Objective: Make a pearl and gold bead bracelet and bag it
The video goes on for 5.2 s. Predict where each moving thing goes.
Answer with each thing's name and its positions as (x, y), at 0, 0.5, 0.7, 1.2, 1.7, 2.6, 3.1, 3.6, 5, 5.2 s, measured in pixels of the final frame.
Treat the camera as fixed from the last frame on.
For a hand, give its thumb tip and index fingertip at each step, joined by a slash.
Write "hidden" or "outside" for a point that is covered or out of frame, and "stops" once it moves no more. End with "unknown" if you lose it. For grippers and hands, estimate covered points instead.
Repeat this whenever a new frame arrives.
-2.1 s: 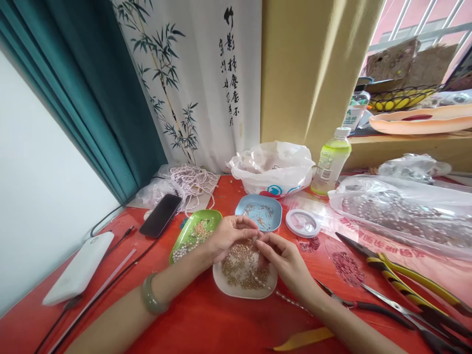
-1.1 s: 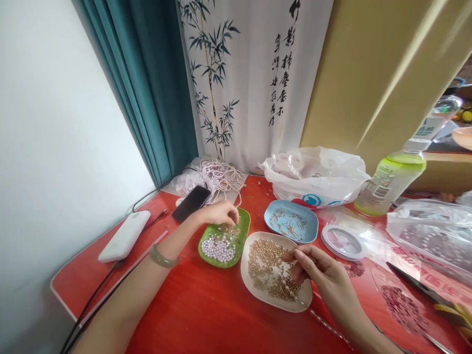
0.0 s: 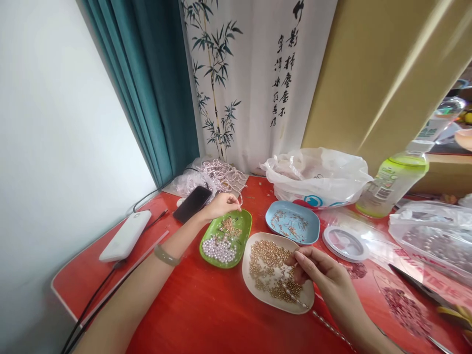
pearl and gold bead strand: (310, 310) (309, 307) (308, 306) (304, 309) (303, 308) (323, 320) (323, 320) (316, 317) (271, 301) (271, 298)
left hand: (240, 207)/(240, 209) (282, 244)/(282, 238) (285, 250)/(285, 242) (288, 251)/(290, 246) (286, 253)/(289, 249) (299, 265)/(296, 259) (305, 265)/(299, 260) (310, 282)/(313, 277) (307, 265)/(301, 273) (304, 263)/(302, 269)
right hand: (297, 254)/(292, 264) (293, 263)/(289, 278) (293, 261)/(291, 277) (290, 267)/(294, 282) (289, 265)/(295, 280) (306, 253)/(302, 261) (323, 242)/(311, 241) (327, 242)/(320, 251) (331, 269)/(316, 275) (330, 270)/(316, 275)

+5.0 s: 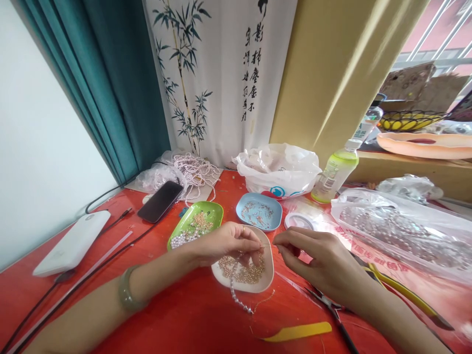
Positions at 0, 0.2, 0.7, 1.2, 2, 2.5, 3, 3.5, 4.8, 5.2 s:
left hand: (264, 246)/(260, 254) (263, 244)/(261, 251) (263, 242)/(265, 250) (262, 244)/(263, 252) (262, 244)/(262, 253) (262, 242)/(262, 252) (262, 244)/(265, 251) (261, 242)/(262, 239) (263, 242)/(257, 237) (263, 243)/(259, 237)
right hand: (283, 247)/(273, 254) (283, 248)/(272, 254) (281, 247)/(271, 251) (282, 247)/(272, 252) (281, 247)/(271, 253) (277, 246)/(266, 249) (278, 246)/(270, 252) (276, 246)/(267, 250) (271, 243)/(264, 245) (270, 242)/(264, 245)

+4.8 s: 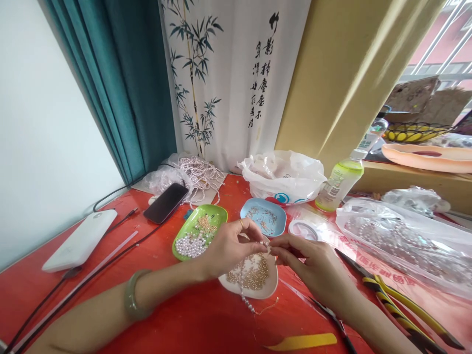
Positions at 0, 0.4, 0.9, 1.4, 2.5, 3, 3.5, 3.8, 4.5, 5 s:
pearl and gold bead strand: (242, 283) (243, 283) (243, 283) (242, 284) (242, 283) (242, 283) (253, 294) (252, 293) (258, 291) (258, 288)
left hand: (269, 248)/(263, 243) (269, 250)/(265, 242) (267, 248)/(264, 246) (263, 248)/(267, 245) (263, 238)/(262, 236) (263, 240)/(266, 234) (263, 253)/(266, 252) (262, 254)/(266, 256) (264, 247)/(264, 246) (263, 245)/(263, 245)
right hand: (277, 250)/(270, 251) (276, 249)/(270, 251) (278, 249)/(272, 250) (274, 250)/(270, 248) (278, 246)/(271, 234) (297, 248)/(272, 236) (284, 246)/(270, 241) (285, 240)/(273, 233) (274, 245)/(270, 246) (277, 241)/(272, 242)

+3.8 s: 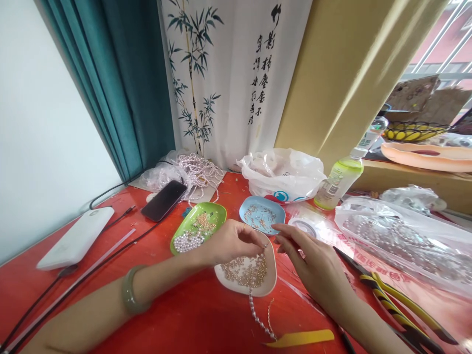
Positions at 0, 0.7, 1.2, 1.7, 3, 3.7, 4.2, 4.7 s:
pearl and gold bead strand: (251, 291) (258, 289) (257, 286) (264, 287) (273, 282) (268, 286) (261, 289) (260, 287)
left hand: (261, 252)/(265, 253) (264, 245)/(264, 244) (262, 243)/(262, 243) (258, 253)/(266, 256) (265, 257)/(272, 264) (271, 252)/(271, 258) (271, 250)/(271, 252) (268, 244)/(271, 252)
right hand: (284, 238)/(273, 231) (273, 243)/(270, 244) (277, 239)/(271, 239) (294, 241)/(290, 247) (299, 243)/(292, 247) (282, 252)/(278, 257) (280, 247)/(274, 253) (283, 244)/(277, 247)

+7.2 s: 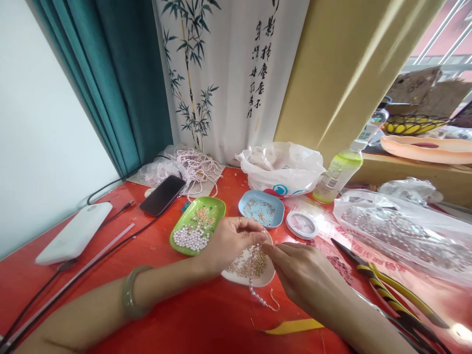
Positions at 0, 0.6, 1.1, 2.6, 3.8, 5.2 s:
pearl and gold bead strand: (251, 275) (252, 274) (248, 277) (257, 282) stops
small black-handled pliers: (332, 303) (332, 303) (332, 303) (353, 285) (308, 273) (325, 260)
left hand: (268, 235)/(266, 235) (269, 233)/(267, 235) (271, 239)/(270, 234) (270, 248)/(275, 246) (273, 251)/(280, 249) (275, 252)/(275, 240)
right hand: (283, 259)/(265, 258) (281, 248)/(267, 250) (273, 243)/(266, 242) (368, 301)/(345, 281) (307, 290)/(293, 286) (320, 274)/(308, 261)

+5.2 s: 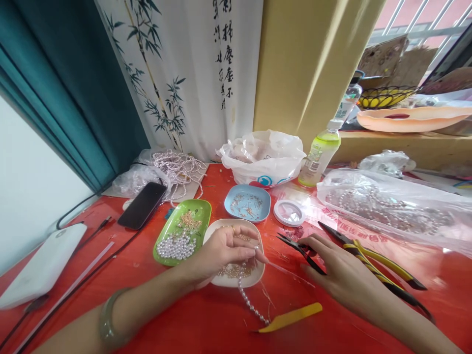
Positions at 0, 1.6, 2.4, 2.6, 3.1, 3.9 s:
pearl and gold bead strand: (240, 288) (239, 303) (242, 299) (242, 298) (243, 300) (252, 281)
small black-handled pliers: (306, 252) (304, 270) stops
yellow and black long-nose pliers: (363, 253) (394, 281) (286, 275) (285, 274) (297, 269) (329, 294)
left hand: (257, 251)/(259, 237) (259, 276)/(266, 260) (261, 271)/(271, 258) (260, 270)/(267, 255) (264, 281)/(270, 263) (256, 247)/(255, 240)
right hand: (307, 261)/(295, 249) (394, 285)/(399, 313) (269, 284)/(283, 303) (271, 291)/(283, 307) (286, 276)/(292, 290) (342, 318)/(317, 296)

